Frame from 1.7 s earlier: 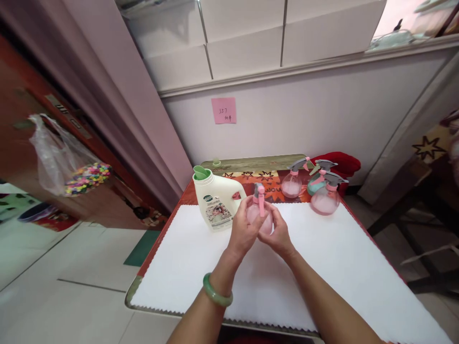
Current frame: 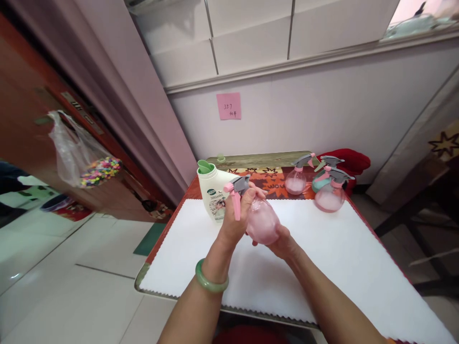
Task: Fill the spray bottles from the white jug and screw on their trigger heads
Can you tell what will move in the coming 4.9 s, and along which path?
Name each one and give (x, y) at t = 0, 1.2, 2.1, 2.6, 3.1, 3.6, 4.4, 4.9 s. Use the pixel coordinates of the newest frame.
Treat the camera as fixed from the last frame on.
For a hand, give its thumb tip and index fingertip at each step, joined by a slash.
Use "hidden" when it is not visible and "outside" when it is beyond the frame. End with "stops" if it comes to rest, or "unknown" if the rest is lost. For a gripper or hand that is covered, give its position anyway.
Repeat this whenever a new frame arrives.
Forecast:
pink translucent spray bottle: (262, 221) (258, 222) (278, 206) (272, 210) (275, 207) (273, 208) (242, 166) (231, 167)
grey and pink trigger head: (238, 187) (240, 192) (220, 231) (213, 244) (221, 250) (247, 251) (242, 252) (242, 252)
right hand: (275, 225)/(252, 211) (268, 209)/(245, 223) (288, 206)/(269, 203) (285, 209)/(266, 205) (287, 207)/(268, 203) (285, 207)/(267, 205) (248, 154)/(243, 159) (234, 154)/(234, 159)

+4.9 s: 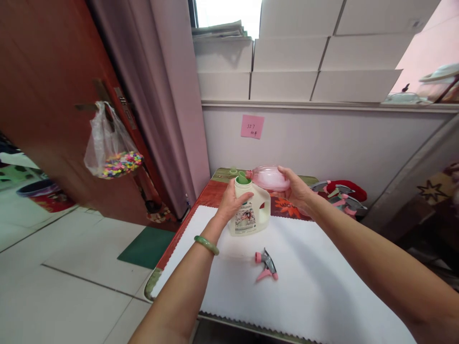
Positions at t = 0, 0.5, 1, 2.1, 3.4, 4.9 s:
pink translucent spray bottle: (270, 179) (269, 173) (266, 170) (255, 158) (258, 159) (313, 241)
grey and pink trigger head: (268, 264) (268, 264) (268, 264) (268, 264) (268, 264) (271, 251)
left hand: (251, 193)/(243, 181) (252, 193)/(243, 181) (252, 194)/(242, 181) (252, 193)/(243, 181) (252, 193)/(243, 182) (264, 250)/(265, 246)
right hand: (277, 168)/(273, 172) (273, 162)/(272, 165) (265, 157)/(267, 159) (245, 158)/(252, 142) (250, 157)/(257, 143) (331, 238)/(305, 235)

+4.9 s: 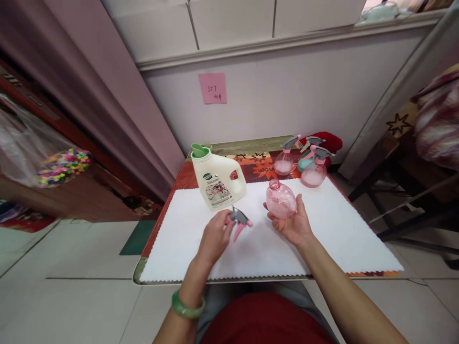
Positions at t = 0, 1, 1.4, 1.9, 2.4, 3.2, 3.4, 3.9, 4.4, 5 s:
pink translucent spray bottle: (280, 200) (258, 228) (250, 229) (248, 230) (244, 237) (238, 236) (237, 236) (240, 244) (235, 242) (164, 195)
grey and pink trigger head: (240, 220) (158, 213) (188, 211) (191, 208) (187, 210) (187, 203) (191, 203) (194, 201) (197, 198) (154, 166)
left hand: (232, 220)/(234, 216) (177, 205)/(179, 202) (202, 206)/(209, 201) (206, 206)/(212, 203) (199, 212)/(209, 204) (194, 211)/(203, 204) (195, 210)/(204, 205) (198, 217)/(209, 211) (212, 253)/(213, 210) (176, 200)/(157, 192)
right hand: (296, 193)/(273, 196) (258, 244)/(266, 211) (237, 250)/(261, 216) (239, 245)/(255, 234) (259, 218)/(230, 236) (254, 226)/(230, 237) (227, 266)/(248, 217) (256, 230)/(233, 238) (240, 265)/(234, 226) (264, 207)/(265, 209)

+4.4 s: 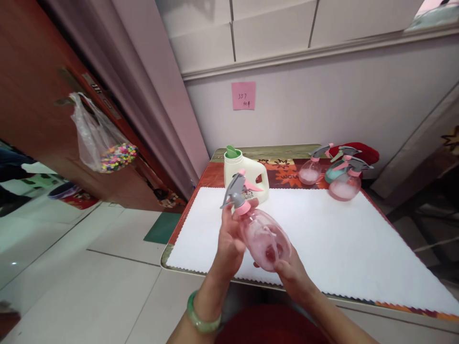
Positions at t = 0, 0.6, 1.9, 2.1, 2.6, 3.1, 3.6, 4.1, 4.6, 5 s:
pink translucent spray bottle: (265, 240) (195, 188) hidden hidden (217, 167) stops
grey and pink trigger head: (237, 191) (192, 161) (244, 156) hidden hidden hidden hidden hidden hidden hidden
pink translucent spray bottle: (344, 186) (344, 186) (343, 180) (346, 179) (290, 191) (269, 195) (267, 184) (260, 190) (278, 187) (276, 155)
grey and pink trigger head: (358, 165) (358, 165) (355, 163) (365, 161) (278, 139) (242, 131) (233, 141) (231, 151) (181, 140) (135, 163)
left hand: (250, 243)/(247, 205) (205, 194)/(189, 185) (197, 192)/(183, 189) (197, 180)/(178, 172) (294, 146)/(292, 147) (258, 142)/(266, 140) (247, 146)/(250, 145) (239, 152)/(246, 153) (187, 135)/(202, 138) (138, 160)/(159, 157)
right hand: (273, 260)/(263, 224) (289, 212)/(289, 215) (329, 178)/(355, 176) (334, 177)/(355, 176) (284, 192)/(286, 169) (290, 182)/(247, 202) (269, 192)/(274, 177) (276, 178)/(255, 192) (271, 202)/(294, 176) (273, 164)/(286, 145)

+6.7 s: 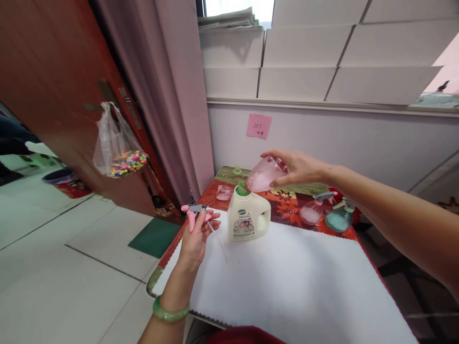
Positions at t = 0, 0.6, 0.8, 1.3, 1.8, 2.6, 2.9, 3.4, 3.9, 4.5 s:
pink translucent spray bottle: (265, 174) (260, 171) (260, 170) (263, 170) (268, 175) (278, 245) (273, 247) (265, 247) (253, 252) (251, 258)
grey and pink trigger head: (195, 210) (195, 211) (196, 211) (198, 211) (203, 209) (188, 203) (192, 204) (203, 210) (215, 223) (215, 221)
left hand: (205, 209)/(211, 212) (206, 209)/(211, 212) (207, 210)/(212, 213) (209, 210)/(214, 213) (213, 209)/(217, 212) (192, 197)/(203, 196) (196, 199)/(208, 197) (209, 204)/(218, 204) (225, 219)/(234, 222) (226, 223)/(232, 223)
right hand: (272, 183)/(261, 158) (267, 181)/(249, 155) (267, 182)/(250, 155) (270, 182)/(255, 154) (275, 185)/(266, 158) (284, 257)/(285, 231) (277, 261)/(281, 232) (264, 265)/(275, 233) (248, 264)/(256, 250) (272, 241)/(239, 253)

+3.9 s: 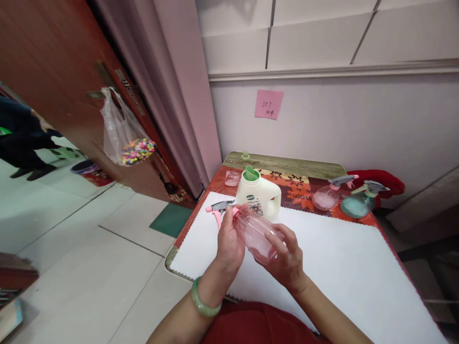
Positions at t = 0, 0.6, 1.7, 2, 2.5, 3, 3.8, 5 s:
pink translucent spray bottle: (260, 237) (258, 242) (253, 237) (249, 234) (200, 202) hidden hidden (232, 181)
grey and pink trigger head: (221, 208) (220, 207) (220, 201) (228, 196) (210, 187) hidden hidden hidden
left hand: (230, 204)/(241, 207) (231, 209)/(238, 208) (227, 204)/(236, 205) (241, 232)/(246, 215) (208, 211)/(197, 200) unknown
right hand: (256, 248)/(264, 235) (281, 227)/(246, 237) (247, 257)/(259, 227) (261, 237)/(241, 241) (276, 255)/(277, 253) (277, 256)/(278, 254) (278, 253)/(277, 253) (316, 193)/(342, 189)

